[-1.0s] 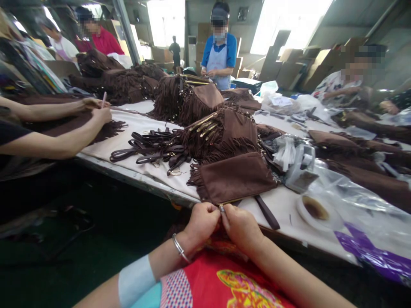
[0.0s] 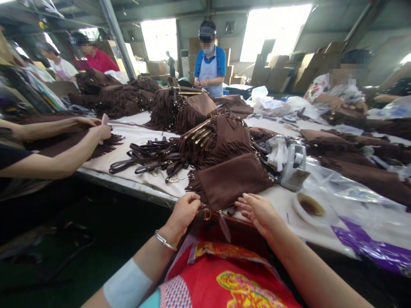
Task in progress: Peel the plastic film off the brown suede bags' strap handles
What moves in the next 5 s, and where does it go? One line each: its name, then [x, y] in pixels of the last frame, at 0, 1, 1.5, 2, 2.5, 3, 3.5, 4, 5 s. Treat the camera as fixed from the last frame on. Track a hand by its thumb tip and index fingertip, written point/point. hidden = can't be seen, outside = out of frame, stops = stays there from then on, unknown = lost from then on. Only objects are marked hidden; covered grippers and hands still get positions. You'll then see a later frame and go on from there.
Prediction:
brown suede fringed bag: [232, 181] [222, 175] [227, 152] stops
brown strap handle with gold clasp: hidden hidden [226, 200] [224, 199] [228, 207] [228, 213] [228, 212] [223, 203] [232, 192]
translucent plastic film sleeve: hidden hidden hidden hidden [238, 215] [238, 216] [238, 218] [227, 224] [240, 212]
right hand: [243, 195]/[243, 196] [241, 167]/[240, 161] [268, 145]/[262, 144] [263, 163]/[260, 166] [235, 198]/[238, 203] [240, 199]/[240, 202] [239, 202]/[237, 204] [253, 199]/[249, 197] [248, 178]/[251, 186]

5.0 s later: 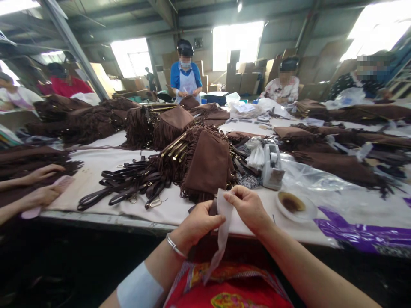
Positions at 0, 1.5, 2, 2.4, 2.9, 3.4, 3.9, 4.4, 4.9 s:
brown strap handle with gold clasp: [213, 210] [216, 216] [207, 225] [213, 216] [211, 216] [212, 218] [207, 224] [207, 223] [215, 229]
translucent plastic film sleeve: [222, 233] [232, 248] [236, 241] [236, 243] [233, 237] [233, 243] [233, 246] [230, 249] [240, 249]
left hand: [230, 219]/[228, 211] [231, 212]/[227, 212] [212, 199]/[219, 206] [225, 215]/[224, 202] [227, 212]/[222, 219] [228, 217]/[223, 222] [222, 223]/[223, 226] [222, 223]/[219, 227] [229, 227]/[230, 234]
right hand: [225, 194]/[230, 200] [226, 205]/[232, 211] [231, 207]/[242, 218] [232, 219]/[239, 229] [272, 205]/[278, 198] [269, 208]/[268, 201] [231, 219]/[239, 230] [245, 210]/[249, 224] [232, 220]/[239, 233]

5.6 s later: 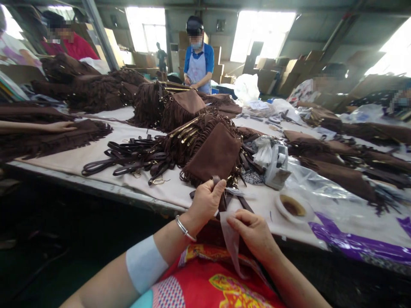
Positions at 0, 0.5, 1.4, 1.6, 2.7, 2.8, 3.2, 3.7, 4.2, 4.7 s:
brown strap handle with gold clasp: [219, 192] [218, 191] [225, 205] [222, 205] [232, 228] [232, 230] [235, 226] [237, 231] [234, 232] [235, 235]
translucent plastic film sleeve: [232, 240] [229, 241] [236, 238] [236, 242] [235, 234] [235, 236] [241, 238] [241, 240] [237, 236] [236, 237]
left hand: [224, 180]/[222, 193] [226, 189]/[222, 196] [218, 188]/[223, 202] [213, 185]/[219, 191] [219, 190]/[220, 191] [220, 189]/[220, 191] [221, 187]/[219, 189] [224, 189]/[222, 192] [221, 190]/[222, 196] [212, 198]/[217, 190]
right hand: [229, 218]/[230, 228] [225, 219]/[228, 231] [230, 214]/[229, 220] [232, 218]/[232, 228] [225, 202]/[225, 213] [225, 200]/[224, 212] [227, 198]/[224, 207] [224, 193]/[225, 205] [222, 201]/[223, 211] [223, 205]/[224, 215]

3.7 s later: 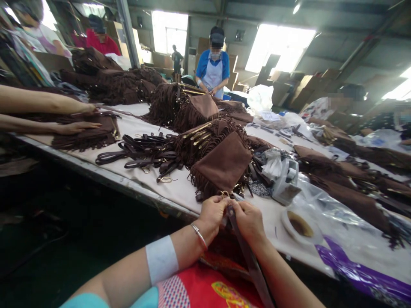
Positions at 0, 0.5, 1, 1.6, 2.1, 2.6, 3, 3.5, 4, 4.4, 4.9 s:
brown suede fringed bag: [223, 163] [224, 164] [225, 165] [224, 168] [225, 169] [226, 170] [225, 172] [230, 172] [227, 170] [227, 162] [225, 169]
brown strap handle with gold clasp: [243, 242] [240, 243] [241, 245] [240, 248] [240, 248] [240, 249] [237, 250] [227, 218] [224, 224] [211, 223] [190, 235]
translucent plastic film sleeve: [247, 252] [243, 247] [242, 248] [241, 250] [241, 251] [241, 251] [239, 251] [227, 217] [223, 222] [211, 223] [193, 230]
left hand: [233, 197]/[230, 200] [230, 197]/[229, 203] [219, 204]/[225, 197] [227, 207]/[231, 206] [220, 202]/[223, 203] [222, 207]/[223, 211] [222, 204]/[220, 212] [235, 200]/[230, 211] [225, 191]/[218, 198] [222, 204]/[220, 212] [199, 249]/[193, 258]
right hand: [233, 200]/[232, 213] [230, 208]/[229, 219] [231, 213]/[230, 223] [228, 205]/[227, 216] [226, 212]/[227, 221] [228, 213]/[229, 222] [227, 212]/[228, 221] [224, 209]/[229, 217] [220, 202]/[228, 209] [214, 184]/[214, 191] [207, 201]/[210, 203]

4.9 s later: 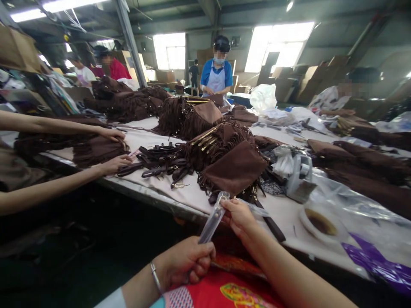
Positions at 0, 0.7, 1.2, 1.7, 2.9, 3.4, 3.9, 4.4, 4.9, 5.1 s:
brown suede fringed bag: [234, 169] [232, 170] [233, 174] [233, 177] hidden hidden [234, 179] stops
brown strap handle with gold clasp: [207, 234] [203, 241] [195, 251] [204, 250] hidden hidden [221, 218] [208, 232] [194, 237] [201, 236]
translucent plastic film sleeve: [209, 229] [203, 241] [195, 251] [205, 246] hidden hidden [222, 215] [212, 221] [194, 237] [209, 225]
left hand: [216, 246]/[212, 255] [224, 208]/[222, 220] [218, 218]/[217, 228] [217, 223]/[217, 235] unknown
right hand: [220, 202]/[223, 204] [220, 201]/[223, 208] [218, 219]/[218, 222] [215, 220]/[217, 225] unknown

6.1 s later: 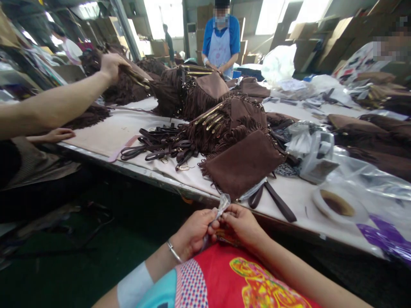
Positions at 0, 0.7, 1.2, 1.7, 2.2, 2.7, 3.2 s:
brown strap handle with gold clasp: [211, 231] [215, 220] [214, 237] [220, 227] [223, 217] [216, 223] [196, 227]
translucent plastic film sleeve: [214, 224] [219, 211] [216, 235] [224, 218] [226, 207] [220, 217] [177, 234]
left hand: [219, 209]/[219, 218] [223, 214]/[223, 223] [226, 215]/[226, 224] [224, 216]/[224, 224] [229, 223]/[228, 225] [225, 220]/[227, 224] [216, 222]/[218, 219]
right hand: [221, 216]/[219, 214] [224, 217]/[222, 222] [228, 223]/[226, 226] [226, 205]/[233, 217] [225, 206]/[232, 217] [227, 205]/[230, 219] [221, 211]/[222, 216]

